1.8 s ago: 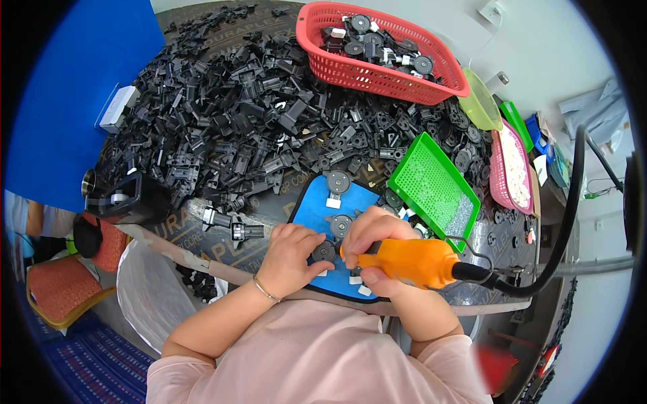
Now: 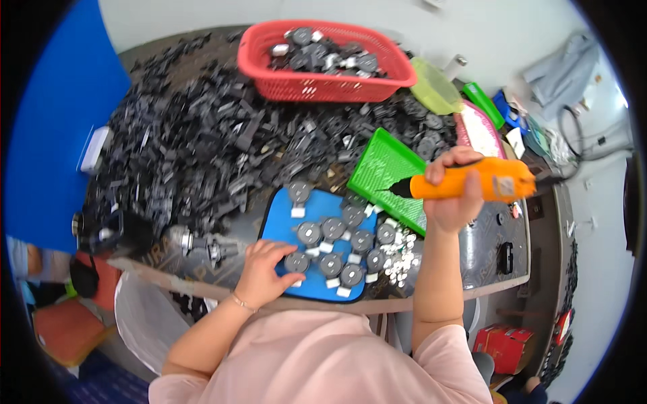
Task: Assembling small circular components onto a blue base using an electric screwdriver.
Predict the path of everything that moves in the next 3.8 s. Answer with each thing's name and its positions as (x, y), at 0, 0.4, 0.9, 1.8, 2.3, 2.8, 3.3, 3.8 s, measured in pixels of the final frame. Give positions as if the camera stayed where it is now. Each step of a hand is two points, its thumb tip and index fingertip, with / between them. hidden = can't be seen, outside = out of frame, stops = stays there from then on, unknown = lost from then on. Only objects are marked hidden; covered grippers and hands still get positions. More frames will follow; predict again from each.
orange electric screwdriver: (467, 182) (358, 253) (341, 252) (455, 173) (455, 171) (384, 270) (346, 274) (491, 244)
right hand: (464, 168)/(455, 155) (312, 276)/(312, 244) (301, 288)/(292, 253) (441, 159)/(444, 155) (444, 157)/(446, 154) (342, 291)/(337, 255) (295, 302)/(295, 274) (513, 248)/(496, 222)

